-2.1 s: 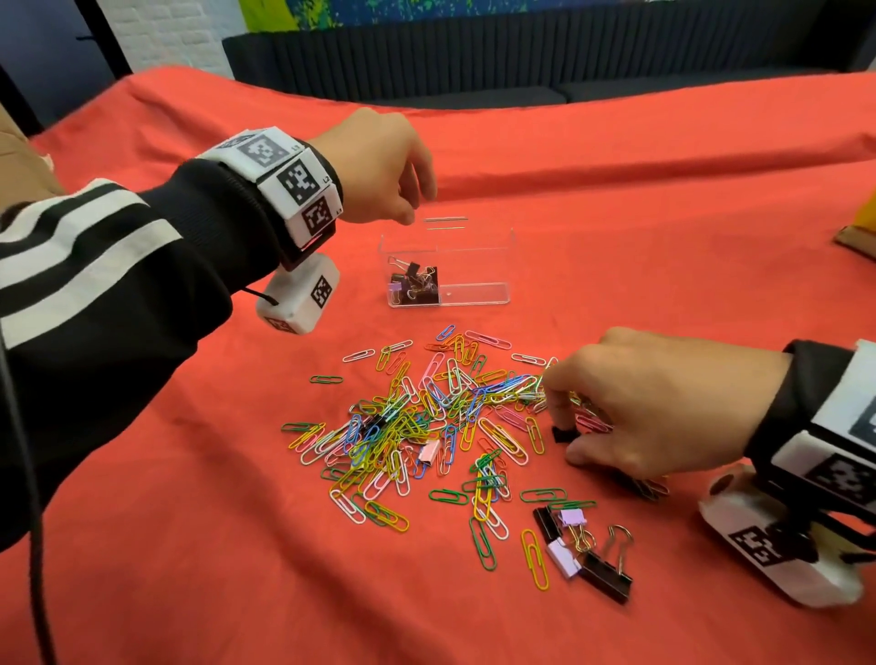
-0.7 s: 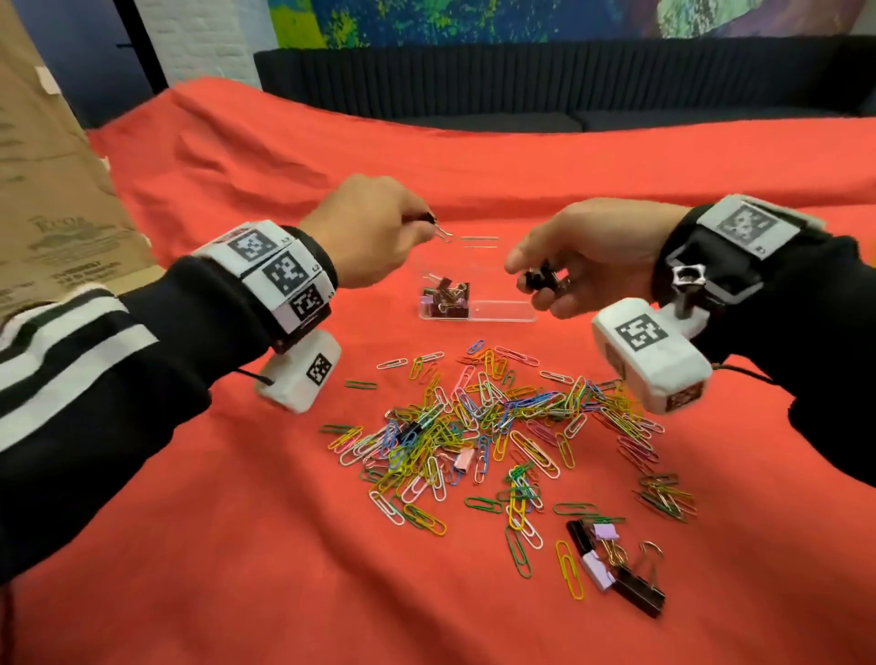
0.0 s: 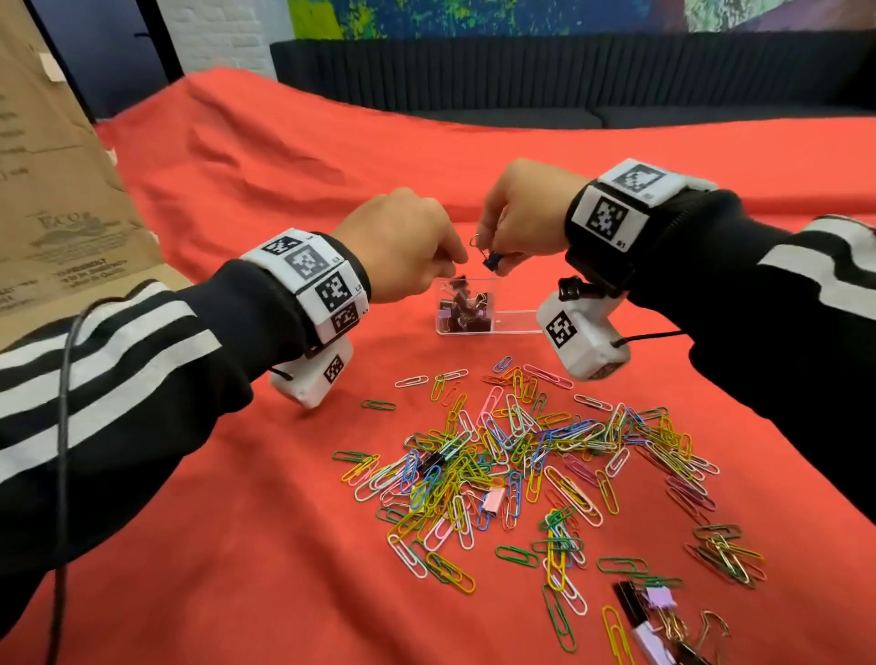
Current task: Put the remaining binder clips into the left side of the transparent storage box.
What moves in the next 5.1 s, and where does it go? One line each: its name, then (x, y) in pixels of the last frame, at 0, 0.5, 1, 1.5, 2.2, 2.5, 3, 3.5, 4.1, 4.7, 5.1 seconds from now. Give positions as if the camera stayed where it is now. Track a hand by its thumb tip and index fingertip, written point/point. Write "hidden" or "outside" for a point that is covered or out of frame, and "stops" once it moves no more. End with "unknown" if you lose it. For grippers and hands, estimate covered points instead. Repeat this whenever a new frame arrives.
lilac binder clip: (653, 643) (653, 643) (653, 643) (653, 643) (653, 643) (653, 643) (653, 643) (653, 643) (637, 631) (563, 550) hidden
small lilac binder clip: (661, 598) (661, 598) (661, 598) (661, 598) (661, 598) (661, 598) (688, 576) hidden hidden hidden hidden
black binder clip: (630, 602) (630, 602) (630, 602) (630, 602) (630, 602) (630, 602) (630, 602) (630, 602) (630, 602) (642, 582) (664, 570)
large black binder clip: (693, 655) (693, 655) (693, 655) (693, 655) (693, 655) (693, 655) hidden hidden (708, 529) (680, 455) (663, 408)
pink binder clip: (493, 500) (493, 500) (493, 500) (493, 500) (535, 517) (555, 525) (590, 540) (583, 534) hidden hidden (519, 491)
left hand: (453, 265)/(468, 256) (440, 262)/(433, 261) (490, 420)/(484, 396) (430, 487)/(436, 461) (509, 502)/(513, 482) (519, 457)/(557, 446) (586, 539)/(606, 518) (605, 561)/(624, 541) (640, 603)/(584, 522) (518, 493)/(512, 479) (450, 276)/(481, 279)
right hand: (488, 240)/(477, 251) (471, 256)/(456, 245) (536, 344)/(533, 351) (648, 613)/(604, 580) (672, 641)/(651, 572) (684, 506)/(660, 502) (644, 540)/(642, 530) (664, 520)/(672, 516) (667, 495)/(665, 495) (635, 549)/(584, 542) (654, 552)/(636, 540)

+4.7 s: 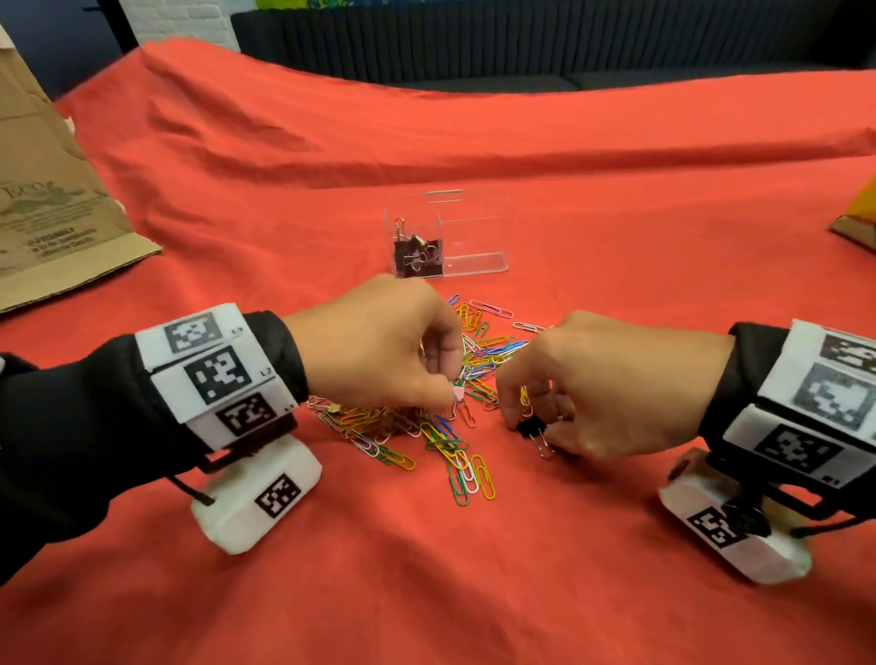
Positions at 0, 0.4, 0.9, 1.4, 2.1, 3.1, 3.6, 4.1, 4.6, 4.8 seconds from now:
black binder clip: (531, 428) (552, 421) (521, 227) (407, 173) (404, 221) hidden hidden hidden hidden hidden
large black binder clip: (577, 341) (561, 303) (543, 255) (415, 191) hidden hidden hidden hidden hidden hidden
small black binder clip: (390, 366) (390, 366) (390, 366) hidden hidden (390, 361) (390, 296) (423, 210) (409, 203) hidden
left hand: (452, 391)/(446, 380) (392, 214)/(420, 216) (406, 212)/(426, 209) (459, 412)/(459, 389) (472, 422)/(468, 390) (376, 374)/(401, 349) (377, 297)/(400, 292) (407, 221)/(410, 198) (362, 204)/(350, 210) (367, 210)/(354, 217)
right hand: (546, 426)/(506, 424) (561, 426)/(547, 418) (532, 251)/(537, 239) (416, 193)/(423, 173) (427, 198)/(421, 197) (462, 395)/(436, 409) (531, 278)/(524, 272) (431, 235)/(431, 209) (411, 216)/(410, 198) (406, 204)/(407, 189)

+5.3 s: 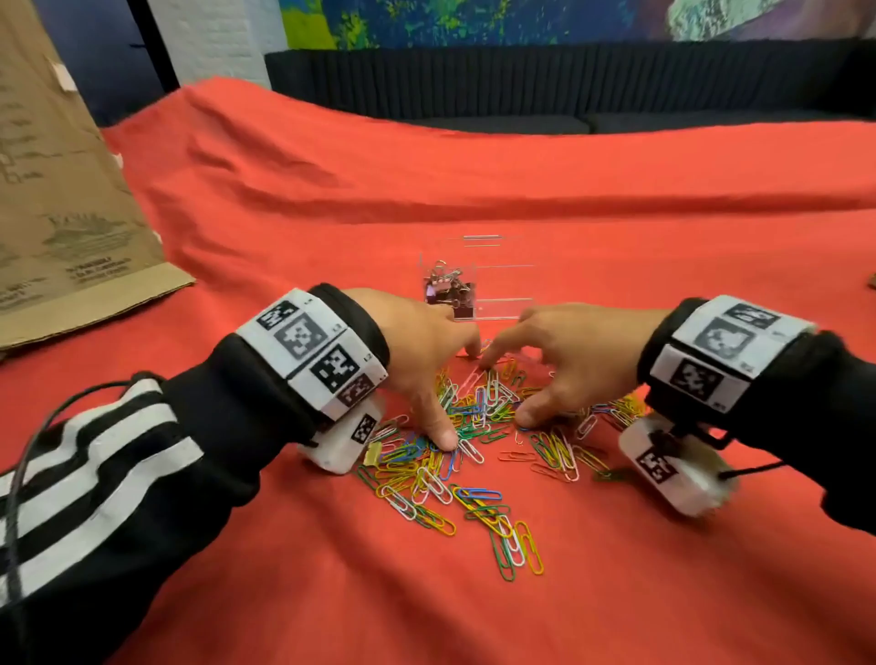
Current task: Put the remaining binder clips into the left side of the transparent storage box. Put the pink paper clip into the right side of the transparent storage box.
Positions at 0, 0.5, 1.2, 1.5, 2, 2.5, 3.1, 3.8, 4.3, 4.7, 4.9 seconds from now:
bunch of yellow and pink paper clips: hidden (519, 350) (519, 251) (500, 307) (500, 307) (500, 307) (500, 307) hidden hidden hidden hidden
pink paper clip bunch: hidden hidden hidden hidden (475, 405) (507, 248) (518, 249) (537, 299) stops
bunch of colored paper clips: hidden hidden hidden hidden hidden hidden hidden hidden (535, 383) (514, 271) (519, 235)
blue and white paper clips: hidden hidden hidden hidden hidden hidden hidden (570, 401) (572, 367) (594, 337) (597, 338)
left hand: (453, 446)/(475, 357) (464, 387)/(469, 373) (474, 421)/(474, 388) (468, 426)/(490, 390) (473, 409)/(478, 398) (502, 261)/(498, 253) (517, 251)/(519, 244) (530, 433)/(524, 389) (534, 390)/(523, 380) (521, 265)/(522, 260) (526, 227)/(527, 222)
right hand: (514, 424)/(479, 367) (541, 350)/(528, 350) (533, 238)/(516, 243) (510, 242)/(505, 233) (550, 413)/(512, 388) (559, 397)/(542, 391) (565, 381)/(543, 387) (579, 406)/(558, 400) (573, 374)/(570, 360) (606, 351)/(604, 337) (609, 352)/(607, 339)

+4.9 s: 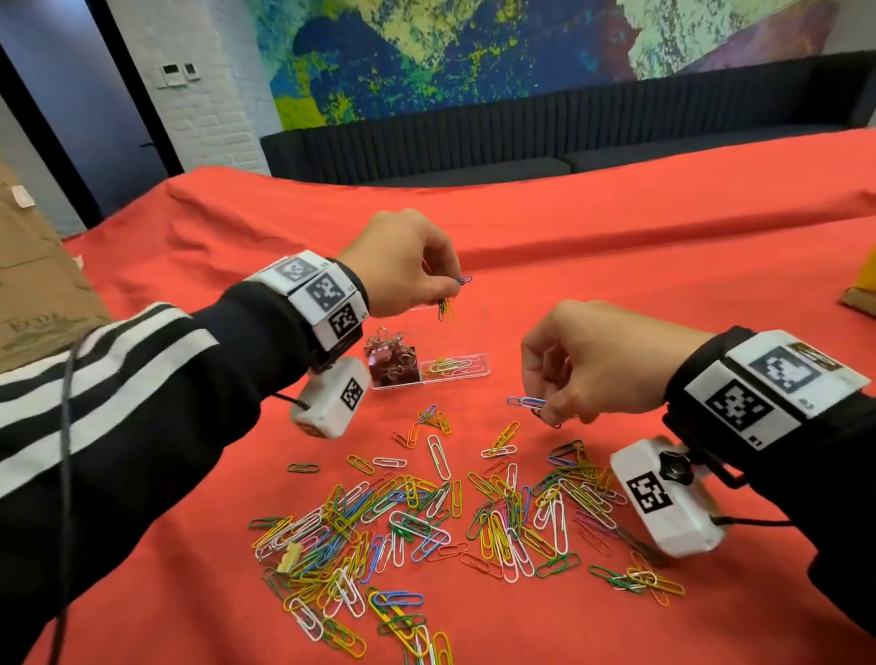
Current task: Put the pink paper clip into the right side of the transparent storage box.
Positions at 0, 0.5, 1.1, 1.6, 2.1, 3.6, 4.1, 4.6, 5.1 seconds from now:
bunch of colored paper clips: (449, 299) (446, 368) hidden hidden hidden hidden hidden hidden hidden
blue and white paper clips: (530, 404) (495, 304) (449, 357) hidden hidden hidden hidden hidden hidden
white and yellow paper clips: (438, 457) (438, 457) (438, 457) (437, 453) (426, 444) hidden hidden hidden hidden
bunch of blue and dark paper clips: hidden hidden hidden hidden hidden (429, 421) (432, 448) (433, 427) (446, 291)
bunch of yellow and white paper clips: hidden hidden hidden hidden hidden hidden hidden (500, 449) (512, 476)
left hand: (456, 289)/(456, 285) (440, 318)/(455, 313) (412, 417)/(415, 389) (422, 460)/(444, 428) (409, 430)/(415, 419) (446, 313)/(466, 314) (439, 490)/(446, 435) (429, 439)/(435, 420) (443, 291)/(447, 282)
right hand: (549, 416)/(543, 403) (516, 321)/(514, 310) (457, 297)/(457, 293) (520, 388)/(524, 391) (526, 428)/(524, 422) (526, 426)/(524, 418) (525, 429)/(521, 423) (510, 464)/(486, 441) (517, 466)/(510, 470)

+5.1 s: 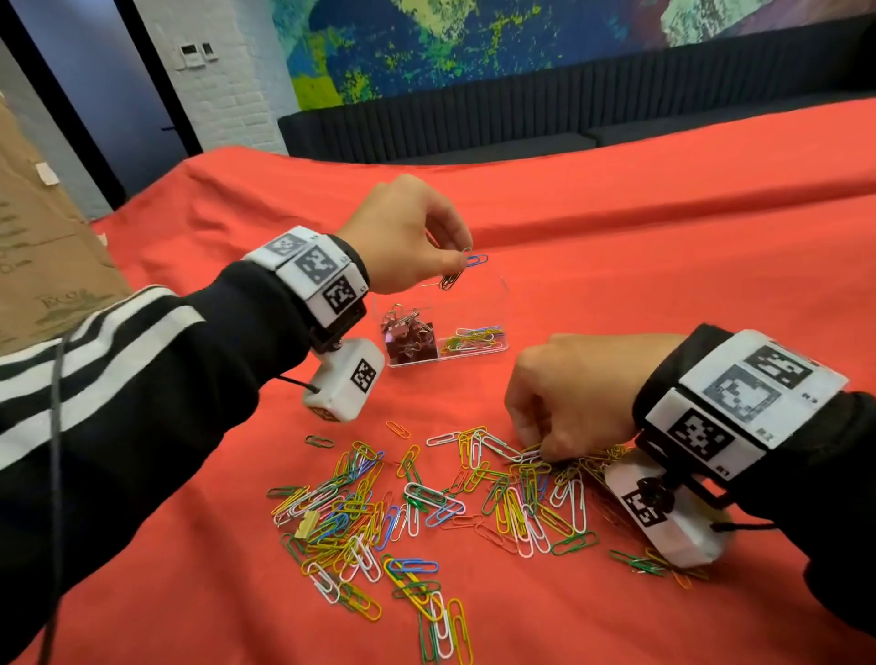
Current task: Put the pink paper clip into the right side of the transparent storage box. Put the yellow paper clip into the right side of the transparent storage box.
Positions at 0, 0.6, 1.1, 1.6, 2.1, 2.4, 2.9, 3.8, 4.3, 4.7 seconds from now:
bunch of yellow and white paper clips: (531, 451) (496, 407) (345, 363) (335, 372) (351, 384) (351, 393) (401, 368) (472, 333) (472, 333) hidden
bunch of mixed paper clips: hidden hidden (439, 455) (458, 451) (419, 379) (339, 374) hidden hidden hidden hidden
left hand: (462, 263)/(466, 254) (431, 263)/(467, 308) (356, 307)/(405, 309) (319, 319)/(391, 314) (326, 314)/(417, 337) (337, 322)/(390, 333) (357, 309)/(358, 335) (468, 300)/(487, 281) (462, 253)/(503, 261) (396, 543)/(452, 448)
right hand: (536, 441)/(530, 445) (512, 403)/(520, 399) (366, 348)/(359, 338) (477, 454)/(423, 446) (434, 386)/(435, 376) (365, 370)/(341, 363) (459, 454)/(462, 449) (486, 451)/(486, 442) (492, 442)/(489, 435) (609, 470)/(554, 452)

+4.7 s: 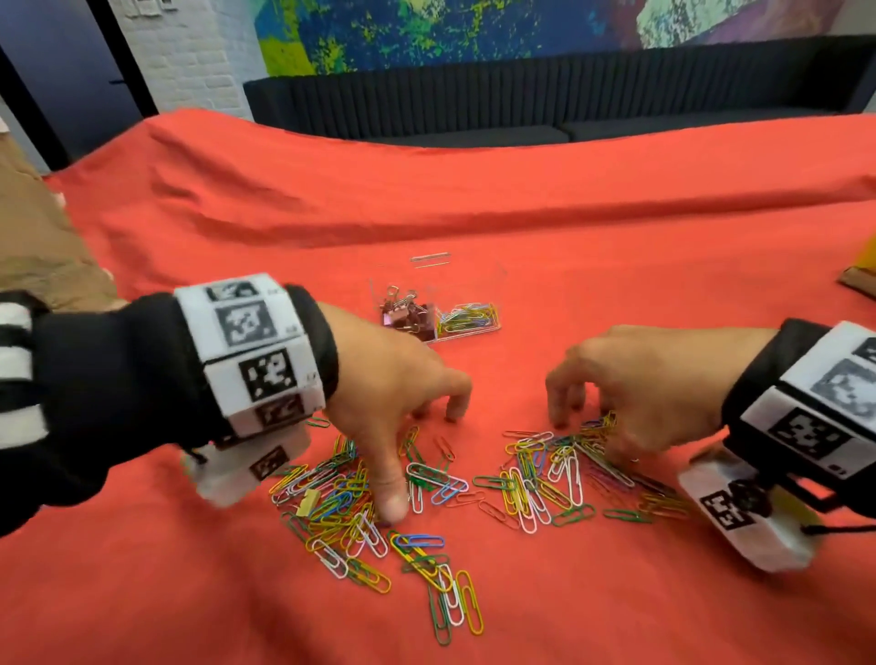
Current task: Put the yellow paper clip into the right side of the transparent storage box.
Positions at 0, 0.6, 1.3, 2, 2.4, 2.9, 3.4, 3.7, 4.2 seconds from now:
yellow paper clips: hidden (588, 413) (458, 269) (478, 315) hidden hidden hidden hidden hidden
green and orange paper clips: hidden (417, 458) (401, 397) (480, 368) (401, 349) (449, 399) (427, 386) hidden hidden
tangle of white and yellow paper clips: hidden hidden hidden (560, 455) (555, 461) (500, 332) (423, 376) (447, 323) (479, 254)
left hand: (402, 515)/(451, 426) (427, 464)/(428, 450) (403, 398)/(403, 390) (473, 361)/(467, 340) (413, 302)/(419, 306) (444, 320)/(501, 343) (442, 318)/(456, 334) (449, 213)/(450, 232) (517, 159)/(501, 217)
right hand: (600, 447)/(548, 430) (570, 390)/(561, 387) (460, 247)/(465, 243) (554, 489)/(521, 449) (557, 458)/(563, 446) (472, 307)/(485, 298) (468, 275)/(474, 279) (562, 264)/(567, 269) (545, 346)/(549, 352)

